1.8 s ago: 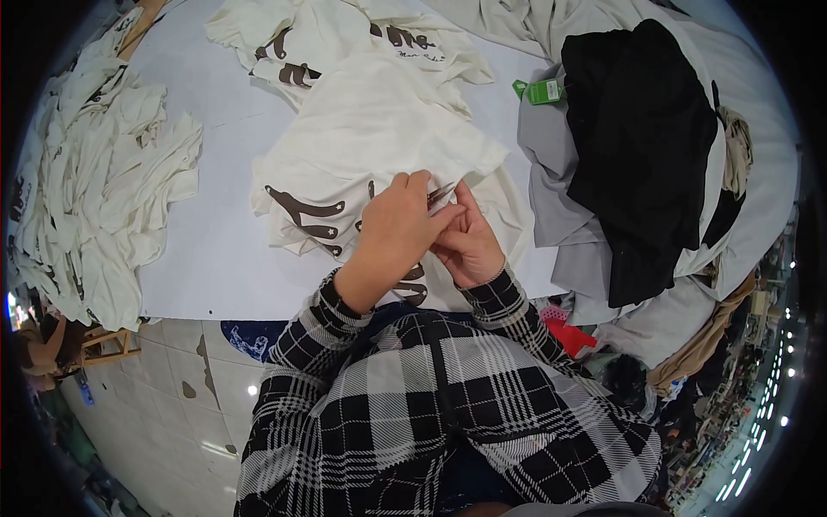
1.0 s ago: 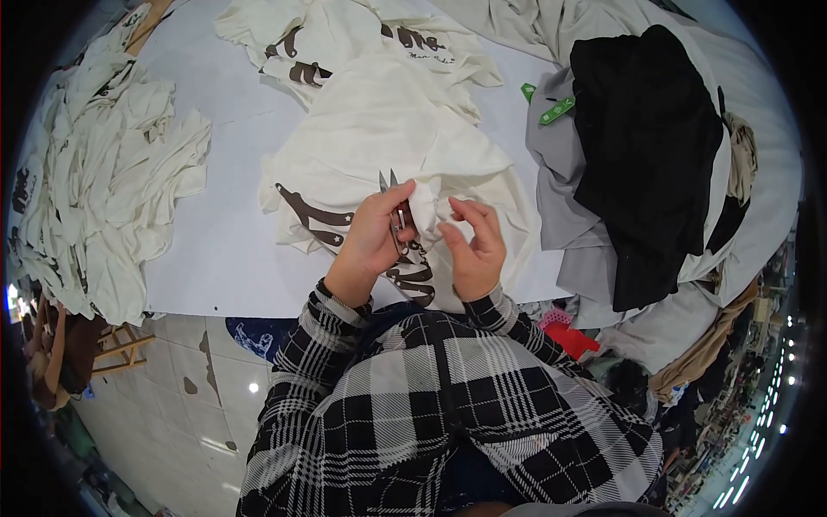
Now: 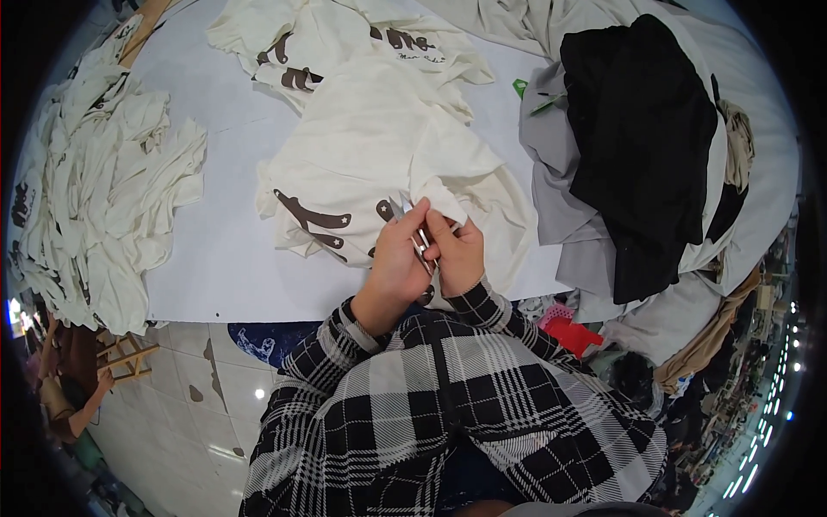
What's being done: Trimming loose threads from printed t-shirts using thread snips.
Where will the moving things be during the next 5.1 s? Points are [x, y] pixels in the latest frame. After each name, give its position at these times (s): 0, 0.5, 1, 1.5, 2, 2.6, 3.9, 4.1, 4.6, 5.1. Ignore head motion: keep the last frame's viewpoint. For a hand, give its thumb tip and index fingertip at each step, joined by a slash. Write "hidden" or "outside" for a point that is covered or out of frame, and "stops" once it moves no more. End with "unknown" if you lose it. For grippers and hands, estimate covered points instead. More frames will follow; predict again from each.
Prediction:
white t-shirt with brown lettering: [401, 174] [405, 173] [403, 187] [402, 186] [403, 186] [401, 186] [416, 195] stops
red-handled metal thread snips: [416, 235] [415, 233] [417, 220] [422, 204] [424, 231] [423, 233] [256, 232] [275, 237] [285, 245] [290, 240]
left hand: [420, 199]/[431, 209] [429, 221]/[430, 224] [453, 225]/[450, 226] [454, 202]/[441, 217] [437, 242]/[435, 216] [436, 243]/[435, 229] [269, 225]/[263, 224] [289, 225]/[283, 230] [294, 221]/[298, 229] [305, 217]/[310, 227]
right hand: [435, 210]/[430, 202] [455, 206]/[450, 194] [461, 245]/[459, 235] [461, 238]/[458, 218] [465, 229]/[456, 202] [461, 238]/[453, 199] [556, 215]/[565, 192] [452, 236]/[448, 220] [335, 231]/[322, 213] [339, 234]/[323, 221]

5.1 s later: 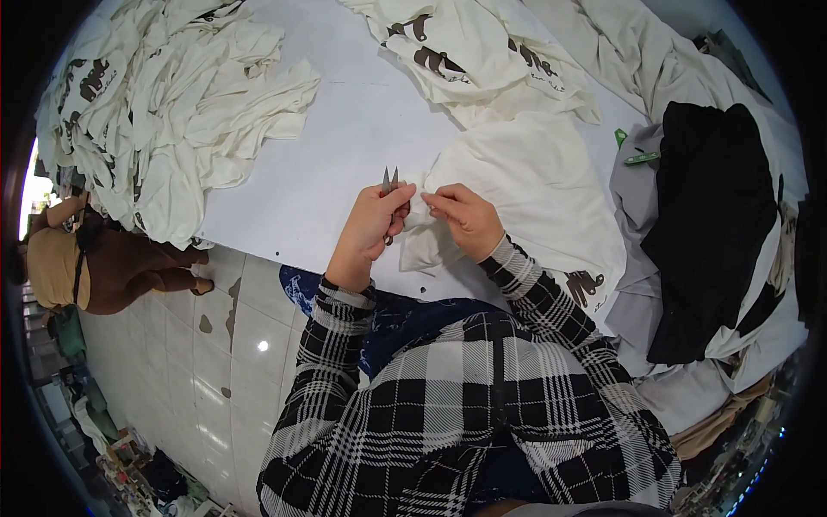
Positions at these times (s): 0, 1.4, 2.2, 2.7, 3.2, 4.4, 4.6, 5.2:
red-handled metal thread snips: [389, 202] [386, 207] [388, 217] [384, 212] [383, 218] [410, 227] [396, 216] [392, 210]
left hand: [411, 186]/[413, 196] [408, 200]/[409, 212] [414, 213]/[411, 222] [409, 208]/[408, 216] [405, 215]/[399, 213] [414, 235]/[406, 218] [408, 223]/[394, 202] [417, 214]/[406, 190]
right hand: [437, 212]/[427, 195] [446, 216]/[440, 224] [432, 226]/[438, 214] [442, 219]/[440, 220] [440, 214]/[433, 216] [435, 220]/[428, 222] [439, 212]/[431, 212] [440, 216]/[436, 205]

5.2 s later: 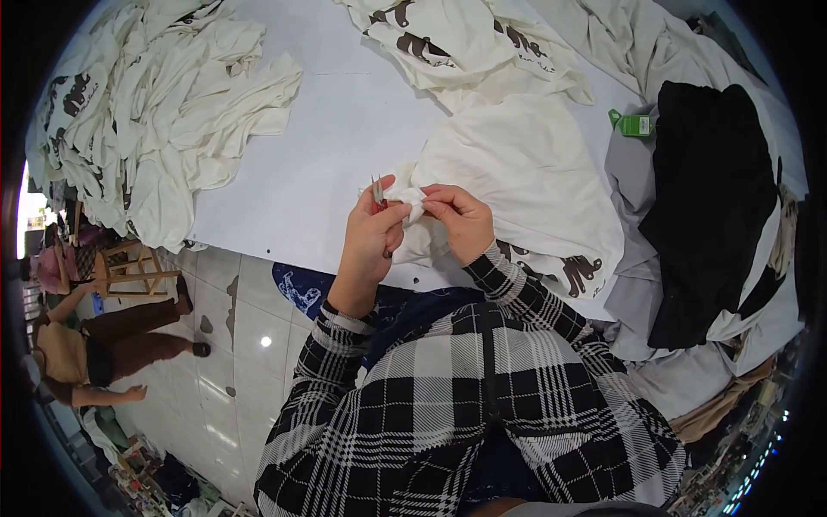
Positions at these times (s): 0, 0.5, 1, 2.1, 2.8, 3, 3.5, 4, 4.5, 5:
white t-shirt with brown lettering: [508, 191] [509, 191] [506, 192] [496, 191] [536, 195] [545, 196] [542, 194] [540, 191] stops
red-handled metal thread snips: [380, 202] [384, 220] [401, 221] [341, 206] [448, 202] [463, 224] [484, 229] [454, 218] [447, 214] [446, 207]
left hand: [405, 206]/[394, 181] [397, 222]/[384, 196] [407, 233]/[399, 212] [362, 200]/[361, 196] [472, 207]/[470, 202] [475, 220]/[486, 209] [497, 226]/[499, 207] [484, 218]/[482, 209] [474, 216]/[474, 212] [473, 212]/[472, 210]
right hand: [429, 206]/[424, 195] [433, 196]/[425, 198] [428, 202]/[420, 202] [560, 247]/[569, 222] [526, 218]/[503, 216] [582, 213]/[556, 197] [519, 223]/[510, 196] [511, 227]/[511, 193] [504, 224]/[498, 197] [488, 231]/[482, 195]

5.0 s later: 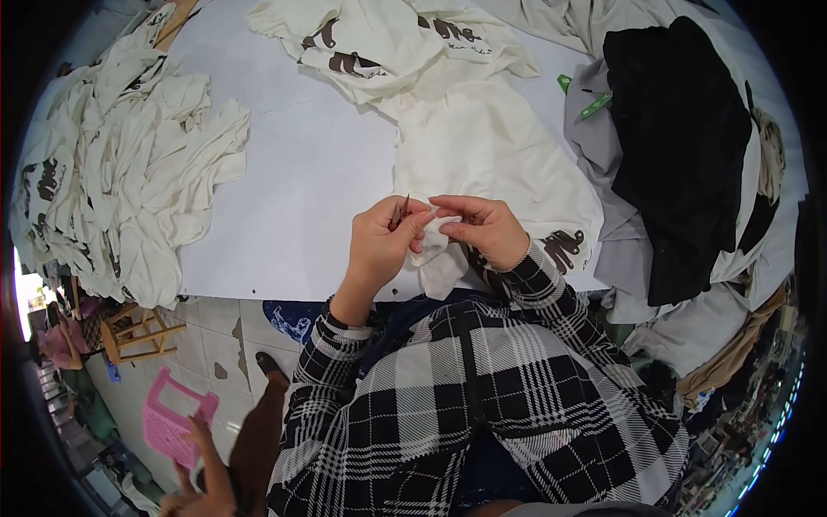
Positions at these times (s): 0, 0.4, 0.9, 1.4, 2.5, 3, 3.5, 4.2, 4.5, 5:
red-handled metal thread snips: [398, 217] [418, 214] [393, 252] [414, 241] [413, 244] [415, 247] [418, 245] [412, 242] [412, 242] [395, 211]
left hand: [426, 215]/[425, 214] [436, 214]/[434, 208] [413, 262]/[413, 226] [429, 252]/[426, 229] [429, 251]/[429, 233] [431, 254]/[429, 240] [431, 254]/[432, 239] [426, 253]/[417, 227] [425, 251]/[416, 225] [423, 213]/[421, 215]
right hand: [446, 230]/[432, 196] [429, 234]/[423, 226] [440, 211]/[433, 213] [442, 213]/[434, 214] [441, 212]/[433, 216] [438, 217]/[432, 222] [436, 221]/[431, 225] [450, 198]/[441, 206] [451, 198]/[441, 206] [452, 206]/[438, 189]

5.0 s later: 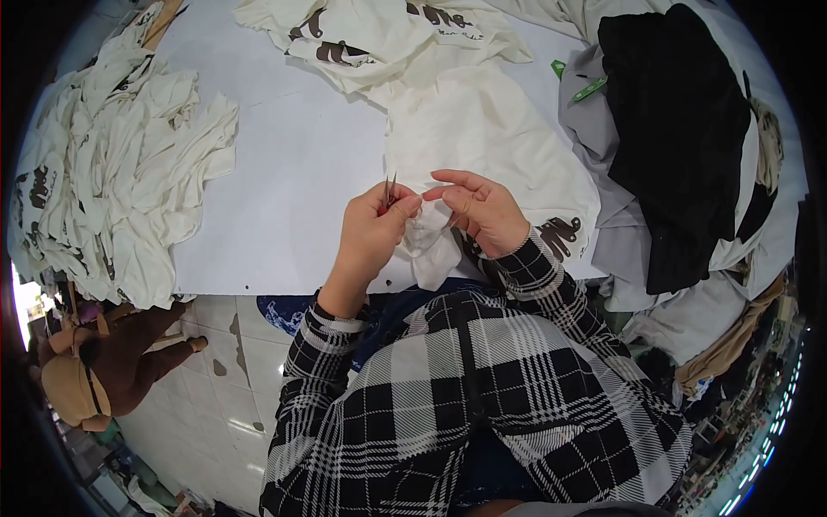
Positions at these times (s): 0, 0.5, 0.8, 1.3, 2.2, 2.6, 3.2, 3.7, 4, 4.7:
red-handled metal thread snips: [389, 200] [400, 203] [417, 222] [420, 222] [413, 203] [407, 209] [386, 196] [400, 204] [385, 191] [424, 197]
left hand: [417, 202]/[416, 204] [424, 207]/[413, 189] [427, 236]/[417, 201] [430, 233]/[421, 205] [437, 205]/[432, 198] [429, 214]/[431, 204] [411, 196]/[408, 188] [426, 197]/[421, 191] [416, 190]/[415, 192] [438, 198]/[432, 190]
right hand: [448, 194]/[433, 177] [448, 200]/[441, 196] [450, 196]/[446, 196] [447, 197]/[440, 197] [468, 188]/[473, 162] [460, 194]/[456, 168] [452, 196]/[446, 174] [448, 203]/[445, 180] [450, 199]/[449, 176] [445, 203]/[441, 192]

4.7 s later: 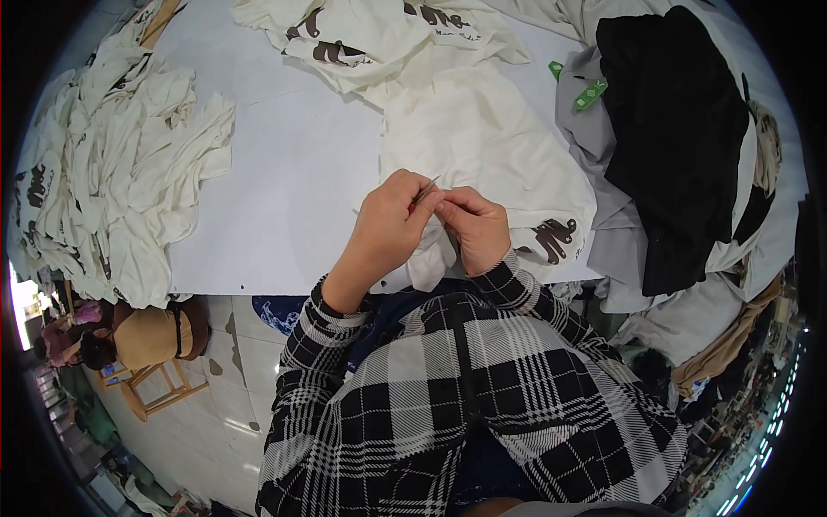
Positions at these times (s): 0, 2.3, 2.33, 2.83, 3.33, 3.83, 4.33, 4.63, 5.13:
white t-shirt with brown lettering: [474, 167] [470, 167] [470, 167] [472, 167] [467, 168] [470, 174] [456, 175] stops
red-handled metal thread snips: [419, 198] [412, 215] [412, 215] [410, 216] [386, 196] [382, 205] [259, 200] [266, 221] [281, 196]
left hand: [433, 198]/[427, 191] [428, 223]/[417, 203] [428, 222]/[418, 204] [420, 220]/[418, 203] [393, 199]/[390, 182] [383, 209]/[377, 190] [289, 192]/[284, 183] [286, 211]/[278, 203] [317, 192]/[314, 176]
right hand: [439, 203]/[436, 192] [445, 202]/[447, 173] [445, 202]/[448, 173] [449, 202]/[452, 173] [453, 215]/[451, 170] [470, 178]/[475, 152] [448, 190]/[452, 149] [429, 253]/[420, 241] [434, 224]/[421, 198]

